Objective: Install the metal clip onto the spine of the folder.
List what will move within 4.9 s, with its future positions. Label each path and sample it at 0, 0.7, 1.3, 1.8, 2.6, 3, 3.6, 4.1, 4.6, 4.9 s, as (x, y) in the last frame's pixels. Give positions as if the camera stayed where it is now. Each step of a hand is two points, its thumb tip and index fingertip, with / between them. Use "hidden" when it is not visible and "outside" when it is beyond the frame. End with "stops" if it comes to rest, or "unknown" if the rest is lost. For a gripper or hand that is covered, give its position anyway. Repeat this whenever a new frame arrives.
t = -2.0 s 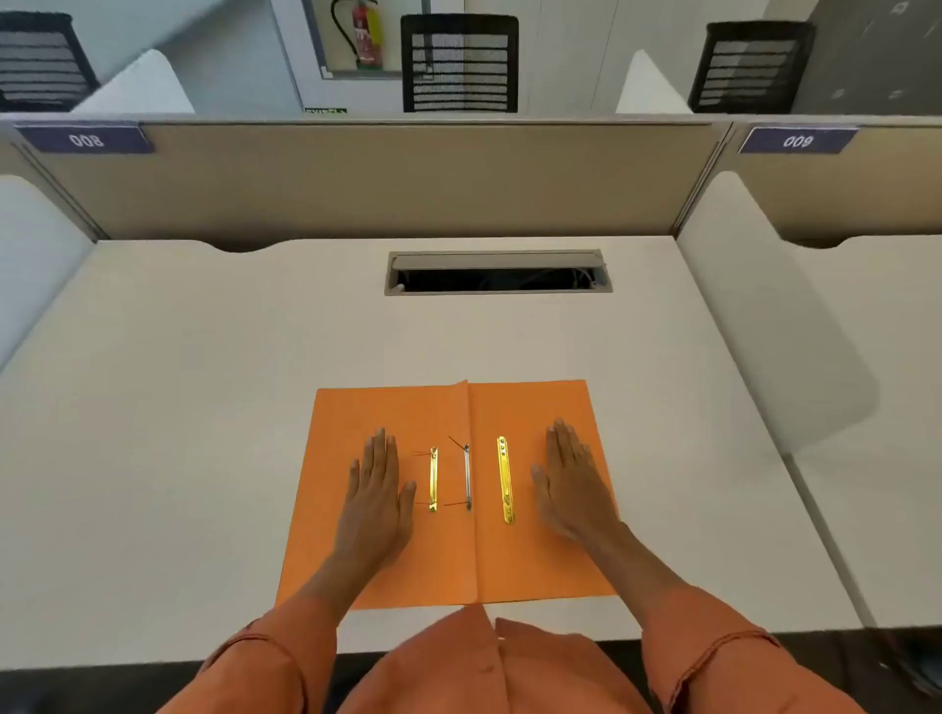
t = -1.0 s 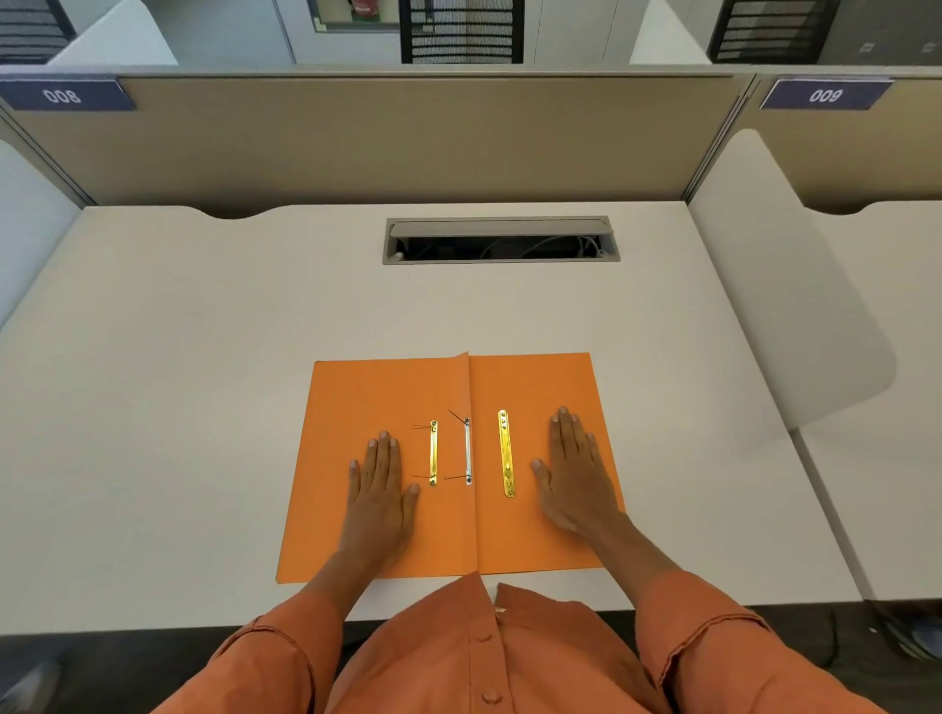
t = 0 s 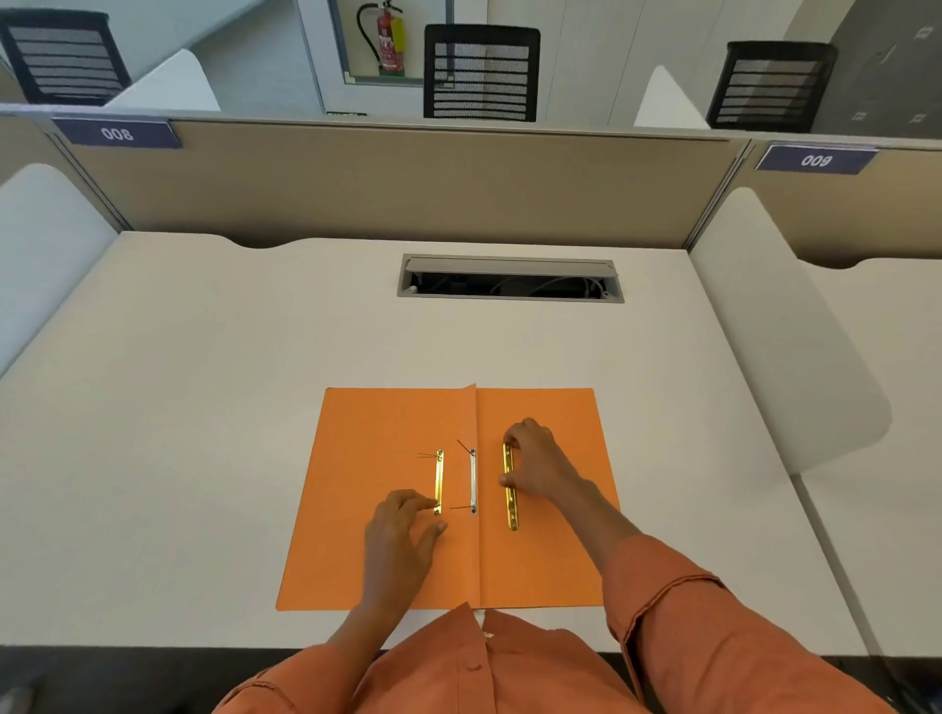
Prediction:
gold metal clip bar: (509, 487) (510, 489) (505, 486) (472, 476) stops
left hand: (440, 529)/(435, 510) (454, 512)/(461, 501) (466, 512)/(472, 504) (460, 513)/(471, 504) (459, 512)/(470, 505) (458, 514)/(468, 507) (458, 516)/(468, 508) (458, 514)/(471, 508) (444, 487)/(448, 477) (452, 458)/(452, 436)
right hand: (498, 484)/(507, 442) (498, 486)/(509, 446) (502, 481)/(507, 442) (468, 466)/(475, 428) (467, 472)/(475, 436) stops

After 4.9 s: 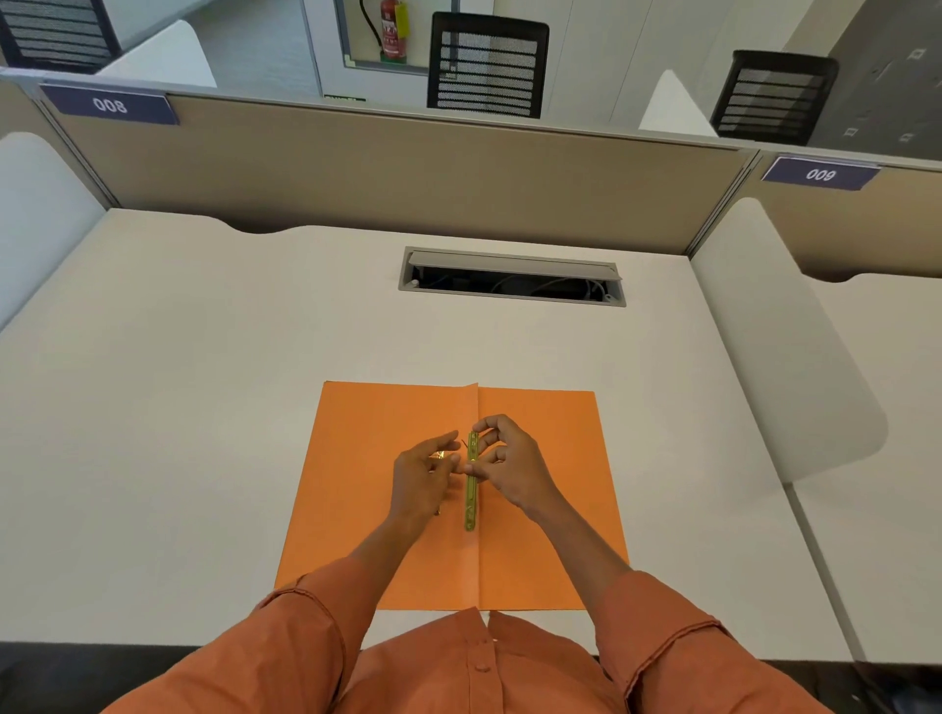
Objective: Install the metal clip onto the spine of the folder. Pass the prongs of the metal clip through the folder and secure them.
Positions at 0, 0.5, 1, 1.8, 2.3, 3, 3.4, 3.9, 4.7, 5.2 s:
left hand: (455, 458)/(455, 436) (462, 460)/(470, 452) (459, 461)/(468, 453) (459, 461)/(471, 452) (442, 485)/(459, 467) (461, 522)/(479, 500) (459, 529)/(476, 498) (459, 523)/(477, 494) (456, 523)/(476, 494) (440, 521)/(473, 490)
right hand: (465, 468)/(475, 436) (468, 467)/(474, 434) (466, 464)/(473, 431) (468, 466)/(475, 432) (468, 470)/(475, 440) (467, 471)/(467, 440) (491, 453)/(485, 455) (489, 445)/(485, 450) (477, 442)/(480, 440) (478, 450)/(480, 445)

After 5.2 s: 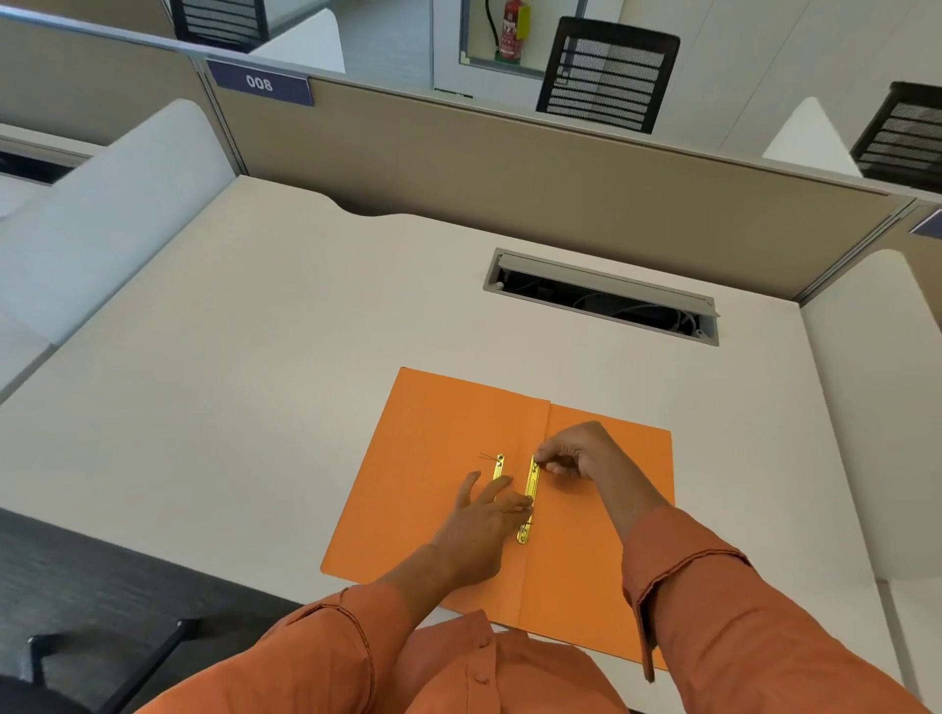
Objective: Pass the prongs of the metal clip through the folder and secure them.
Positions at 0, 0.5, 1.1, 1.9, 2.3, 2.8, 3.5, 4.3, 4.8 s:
left hand: (490, 529)/(527, 505) (476, 508)/(523, 505) (476, 508)/(528, 509) (485, 509)/(528, 512) (492, 513)/(527, 512) (485, 513)/(528, 512) stops
right hand: (539, 466)/(543, 462) (519, 508)/(523, 528) (531, 539)/(525, 536) (520, 541)/(510, 547) (510, 567)/(512, 554) (517, 582)/(517, 574) (530, 560)/(526, 532) (525, 549)/(522, 544) (517, 547)/(514, 560)

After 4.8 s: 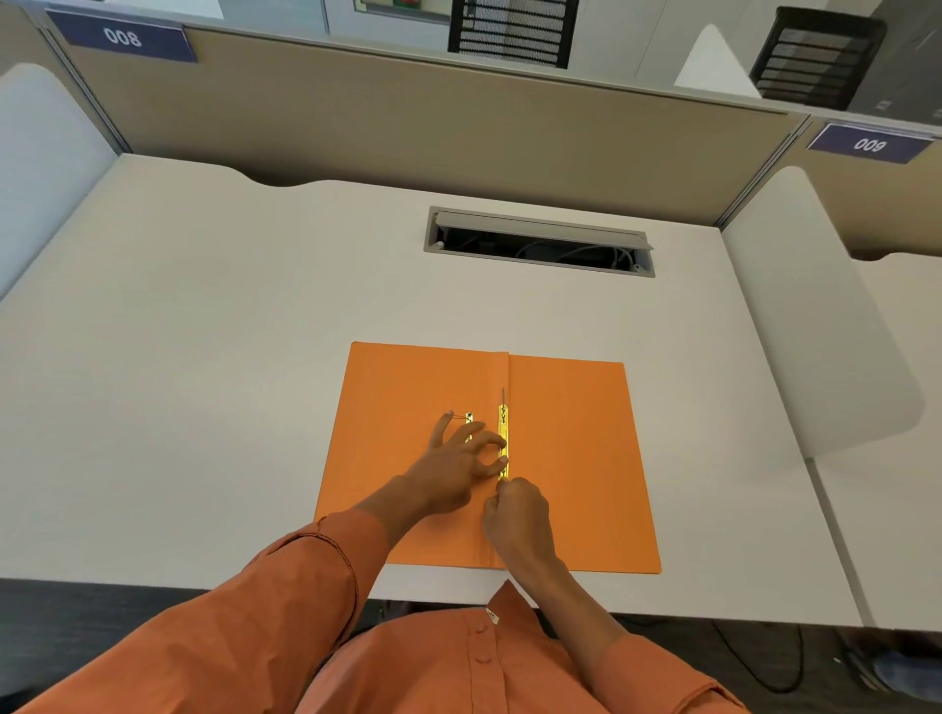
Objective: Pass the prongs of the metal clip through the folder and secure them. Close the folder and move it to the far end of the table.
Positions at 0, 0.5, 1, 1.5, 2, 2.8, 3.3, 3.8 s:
orange paper folder: (489, 455) (489, 455) (489, 455) (489, 455) (489, 455) (509, 458) (550, 458) (569, 450)
left hand: (462, 472)/(505, 461) (461, 473)/(504, 459) (459, 480)/(504, 459) (366, 500)/(339, 472) (341, 477)/(311, 469) (373, 432)/(386, 433) (528, 429)/(519, 413) (543, 466)/(527, 453)
right hand: (499, 495)/(498, 507) (506, 510)/(503, 497) (507, 514)/(502, 507) (505, 530)/(508, 511) (504, 529)/(507, 512) (517, 520)/(518, 501) (631, 489)/(622, 482) (690, 475)/(666, 478)

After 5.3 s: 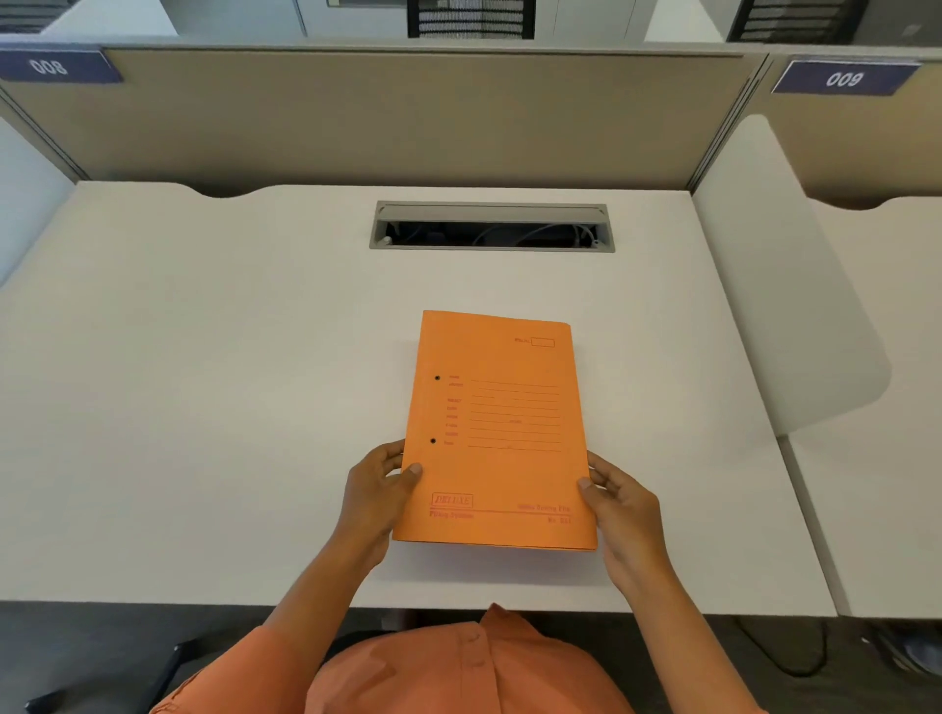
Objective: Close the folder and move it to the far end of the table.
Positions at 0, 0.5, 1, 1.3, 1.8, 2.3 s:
orange paper folder: (496, 430) (402, 341) (279, 259) (278, 257) (303, 257) (306, 252)
left hand: (414, 459)/(409, 440) (293, 375)/(289, 354) (162, 282)/(163, 265) (175, 273)/(178, 260) (210, 260)/(210, 252) (220, 253)/(229, 251)
right hand: (586, 480)/(585, 451) (484, 378)/(470, 342) (345, 293)/(291, 257) (316, 287)/(279, 253) (342, 294)/(302, 253) (325, 279)/(332, 263)

